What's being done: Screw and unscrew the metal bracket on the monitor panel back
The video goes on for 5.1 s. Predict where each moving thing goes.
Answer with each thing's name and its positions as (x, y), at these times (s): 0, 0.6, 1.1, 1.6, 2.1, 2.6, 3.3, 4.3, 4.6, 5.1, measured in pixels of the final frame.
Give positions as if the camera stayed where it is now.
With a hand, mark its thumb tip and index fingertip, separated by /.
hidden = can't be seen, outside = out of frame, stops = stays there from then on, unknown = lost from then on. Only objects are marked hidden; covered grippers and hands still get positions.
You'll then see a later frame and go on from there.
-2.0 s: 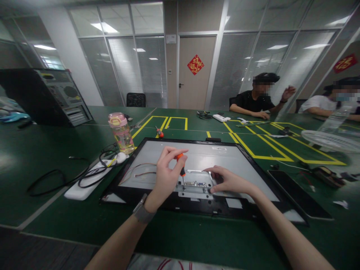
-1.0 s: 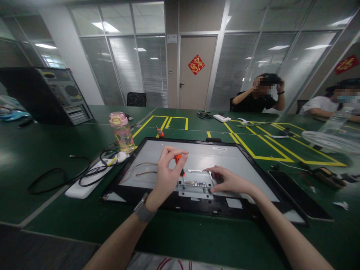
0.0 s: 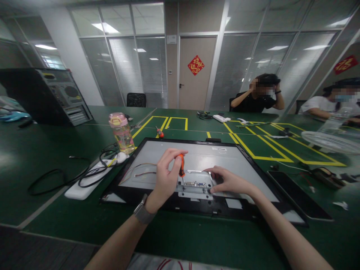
orange and black screwdriver: (182, 169) (181, 169) (184, 168) (183, 169) (181, 169) (181, 169) (182, 169) (187, 163) (190, 165) (192, 167)
left hand: (179, 156)/(189, 155) (176, 155)/(185, 153) (181, 155)/(188, 152) (187, 159)/(189, 155) (185, 157)/(188, 157) (182, 156)/(186, 158) (179, 154)/(188, 153) (185, 155)/(180, 146) (190, 158)/(185, 150) (191, 162)/(187, 152)

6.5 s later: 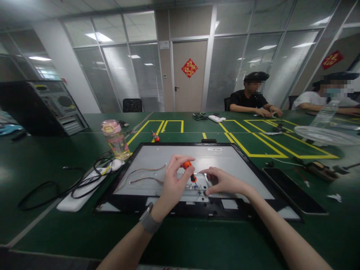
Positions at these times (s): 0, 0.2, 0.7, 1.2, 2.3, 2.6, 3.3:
left hand: (190, 165)/(194, 161) (183, 163)/(190, 157) (183, 163)/(190, 156) (188, 165)/(193, 163) (189, 166)/(193, 160) (190, 168)/(195, 161) (184, 167)/(194, 159)

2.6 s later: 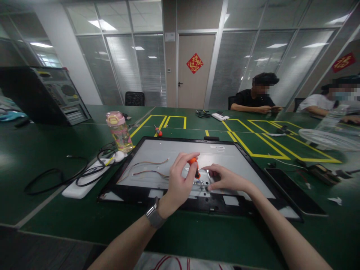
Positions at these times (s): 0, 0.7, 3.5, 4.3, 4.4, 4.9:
right hand: (207, 189)/(201, 171) (207, 190)/(201, 170) (217, 173)/(209, 162) (206, 191)/(200, 170) stops

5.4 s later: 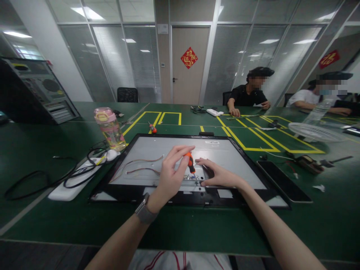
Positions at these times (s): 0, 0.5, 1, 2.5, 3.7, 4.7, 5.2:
left hand: (188, 157)/(196, 149) (191, 158)/(196, 154) (193, 160)/(196, 156) (188, 155)/(193, 149) (187, 155)/(194, 149) (195, 161)/(204, 155) (190, 157)/(196, 150)

